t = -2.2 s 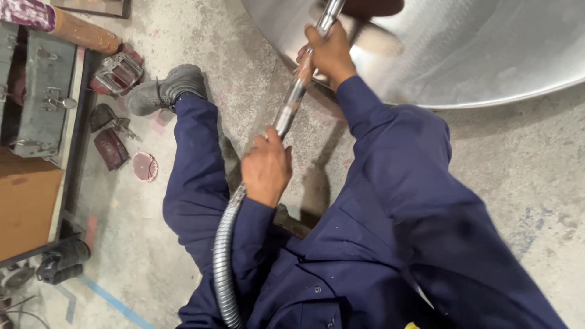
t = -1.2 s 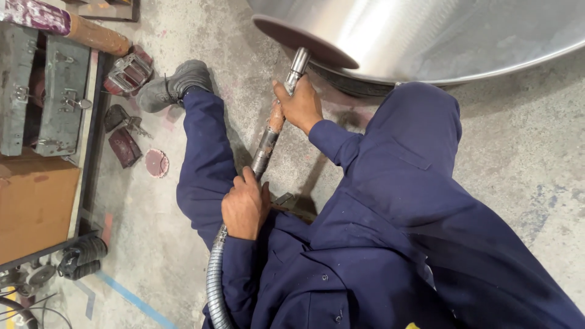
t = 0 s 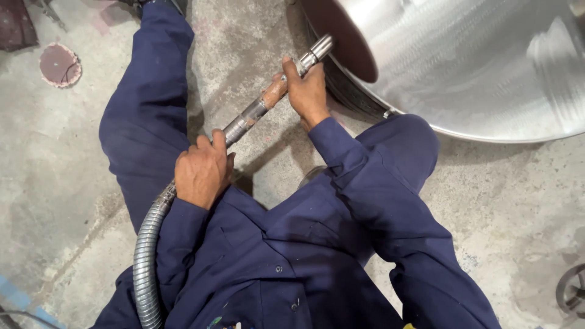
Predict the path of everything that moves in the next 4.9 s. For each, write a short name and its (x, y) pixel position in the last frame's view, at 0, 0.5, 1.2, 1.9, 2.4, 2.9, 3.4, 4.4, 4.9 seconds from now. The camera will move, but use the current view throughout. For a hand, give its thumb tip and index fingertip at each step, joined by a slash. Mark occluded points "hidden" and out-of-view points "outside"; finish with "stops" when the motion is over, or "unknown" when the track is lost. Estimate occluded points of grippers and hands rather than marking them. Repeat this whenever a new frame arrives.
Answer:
flexible-shaft grinder with brown sanding disc: (274, 91) (278, 100) (289, 85) (291, 84) (290, 92) (289, 93) (286, 89) (289, 85) (288, 82)
left hand: (231, 153)/(213, 136) (237, 159)/(219, 147) (254, 151)/(230, 130) (212, 124)/(218, 110) (273, 133)/(272, 114) (275, 132)/(274, 113) (272, 125)/(269, 106) (273, 122)/(277, 87) (271, 119)/(276, 83)
right hand: (285, 58)/(295, 64) (293, 69)/(305, 75) (302, 52)/(312, 55) (312, 42)/(312, 49) (303, 59)/(302, 70) (302, 59)/(303, 67) (301, 52)/(304, 58) (302, 50)/(300, 62) (301, 48)/(298, 59)

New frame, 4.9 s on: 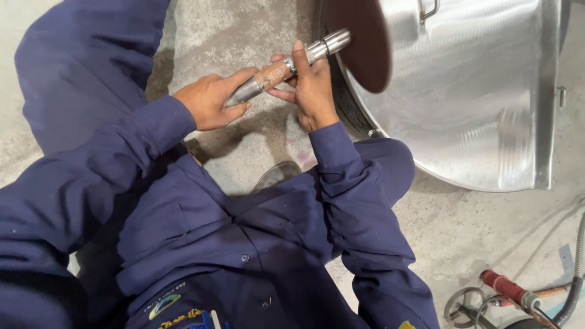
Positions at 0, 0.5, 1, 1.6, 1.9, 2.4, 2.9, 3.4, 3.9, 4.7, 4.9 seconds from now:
flexible-shaft grinder with brown sanding disc: (273, 74) (268, 70) (284, 65) (270, 71) (257, 80) (236, 85) (323, 51) (271, 88) (242, 104) (321, 74) (292, 97)
left hand: (245, 109)/(259, 71) (243, 105)/(254, 69) (256, 98)/(267, 66) (246, 103)/(256, 68) (234, 113)/(242, 78) (225, 121)/(225, 85) (302, 86)/(305, 50) (252, 121)/(254, 82) (221, 137)/(222, 97) (303, 104)/(305, 73) (276, 126)/(277, 96)
right hand: (298, 42)/(288, 53) (292, 38)/(284, 49) (308, 31)/(301, 41) (296, 41)/(290, 50) (282, 50)/(275, 57) (263, 52)/(263, 57) (363, 17)/(357, 19) (304, 59)/(304, 63) (272, 80)/(279, 75) (356, 46)/(355, 49) (321, 67)/(319, 70)

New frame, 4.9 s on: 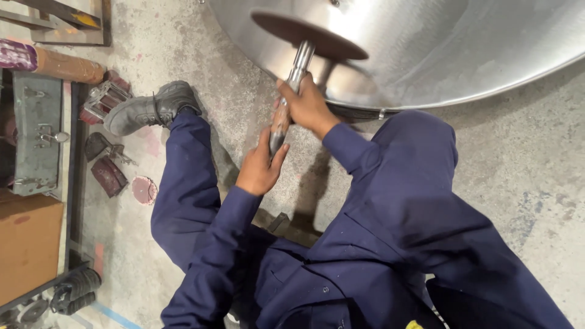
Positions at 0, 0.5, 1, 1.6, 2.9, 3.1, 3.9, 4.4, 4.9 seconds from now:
flexible-shaft grinder with brown sanding disc: (282, 117) (266, 151) (293, 110) (290, 133) (313, 89) (307, 109) (291, 159) (340, 77) (298, 150)
left hand: (286, 145)/(274, 125) (269, 180)/(255, 156) (297, 136)/(293, 128) (293, 157)/(289, 148) (315, 115)/(308, 108) (307, 133)/(300, 124) (295, 182)/(288, 174) (342, 102)/(332, 97) (300, 176)/(295, 171)
right hand: (279, 81)/(287, 80) (265, 118)/(276, 117) (291, 71)/(300, 72) (291, 95)/(297, 98) (314, 47)/(320, 50) (309, 68)/(315, 72) (292, 117)/(297, 125) (342, 31)/(344, 35) (298, 109)/(302, 117)

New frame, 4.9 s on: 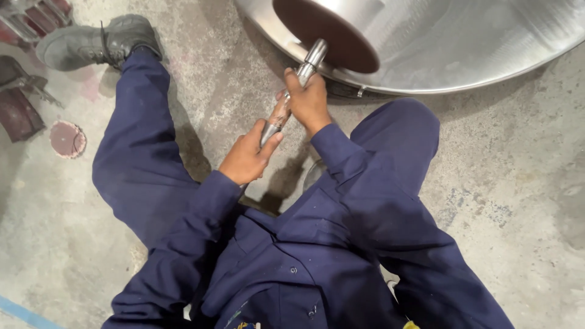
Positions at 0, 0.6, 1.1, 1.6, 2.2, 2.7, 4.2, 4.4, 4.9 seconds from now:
flexible-shaft grinder with brown sanding disc: (281, 111) (258, 117) (250, 111) (250, 127) (271, 128) (263, 117) outside outside outside
left hand: (281, 136)/(275, 133) (258, 142)/(253, 145) (247, 138)/(246, 139) (242, 159)/(248, 141) (267, 159)/(271, 139) (259, 147)/(262, 127) outside outside outside
right hand: (287, 70)/(289, 79) (260, 78)/(269, 89) (249, 72)/(262, 82) (242, 103)/(261, 85) (269, 110)/(285, 91) (260, 100)/(282, 84) outside outside outside

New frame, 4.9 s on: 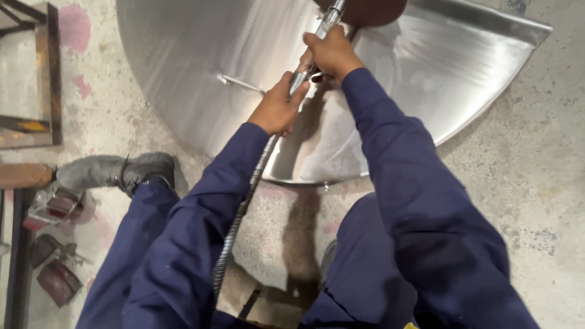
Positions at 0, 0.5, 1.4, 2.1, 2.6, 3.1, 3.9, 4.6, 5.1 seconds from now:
flexible-shaft grinder with brown sanding disc: (306, 64) (241, 141) (315, 25) (260, 117) (241, 115) (283, 28) (245, 99) (250, 75) (288, 15)
left hand: (308, 85)/(299, 80) (241, 163)/(240, 158) (322, 47)/(307, 56) (262, 139)/(258, 139) (245, 137)/(244, 134) (289, 47)/(279, 56) (248, 117)/(245, 120) (254, 93)/(251, 98) (291, 34)/(280, 47)
right hand: (307, 34)/(320, 38) (239, 111)/(274, 108) outside/(328, 6) (262, 89)/(291, 89) (243, 87)/(279, 84) outside (247, 71)/(273, 74) (251, 46)/(274, 46) outside/(291, 6)

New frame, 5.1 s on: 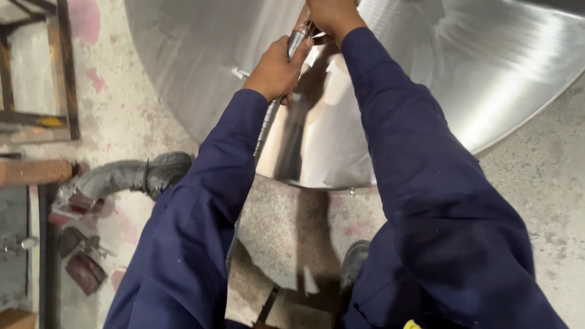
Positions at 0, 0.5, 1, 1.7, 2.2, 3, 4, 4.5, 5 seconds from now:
flexible-shaft grinder with brown sanding disc: (304, 20) (250, 120) (235, 125) (277, 26) (239, 107) (240, 102) (249, 117) (239, 151) (301, 53)
left hand: (310, 41)/(296, 57) (256, 141)/(253, 145) (238, 147)/(237, 149) (279, 41)/(271, 58) (240, 125)/(237, 133) (242, 125)/(241, 134) (253, 137)/(247, 142) (242, 169)/(239, 173) (302, 73)/(292, 88)
right hand: outside/(307, 10) (253, 86)/(279, 85) (235, 97)/(271, 90) outside (239, 79)/(265, 78) (236, 73)/(267, 68) (248, 86)/(277, 82) (238, 120)/(270, 116) (299, 20)/(319, 18)

